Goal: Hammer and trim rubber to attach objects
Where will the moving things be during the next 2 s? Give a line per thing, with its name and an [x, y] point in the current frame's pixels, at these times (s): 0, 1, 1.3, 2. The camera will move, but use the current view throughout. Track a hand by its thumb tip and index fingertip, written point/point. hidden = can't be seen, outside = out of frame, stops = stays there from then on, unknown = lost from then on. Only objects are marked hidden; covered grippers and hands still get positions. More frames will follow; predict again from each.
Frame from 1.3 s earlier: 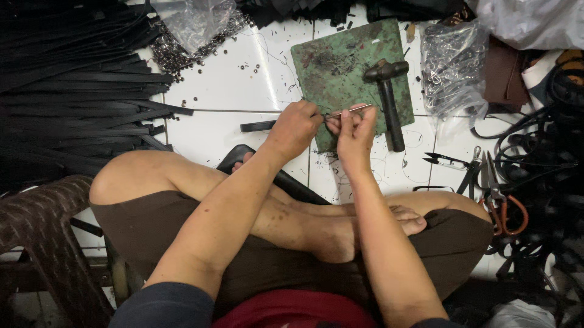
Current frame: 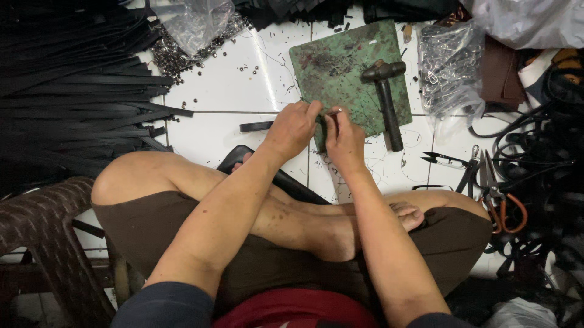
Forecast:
black-handled hammer: [386, 96] [390, 89] [363, 131] [386, 97]
left hand: [313, 123]/[315, 113] [326, 117]/[332, 116] [324, 120]/[327, 123] [325, 120]/[324, 116]
right hand: [328, 117]/[329, 114] [387, 102]/[396, 94] [370, 148]/[365, 128] [388, 110]/[393, 96]

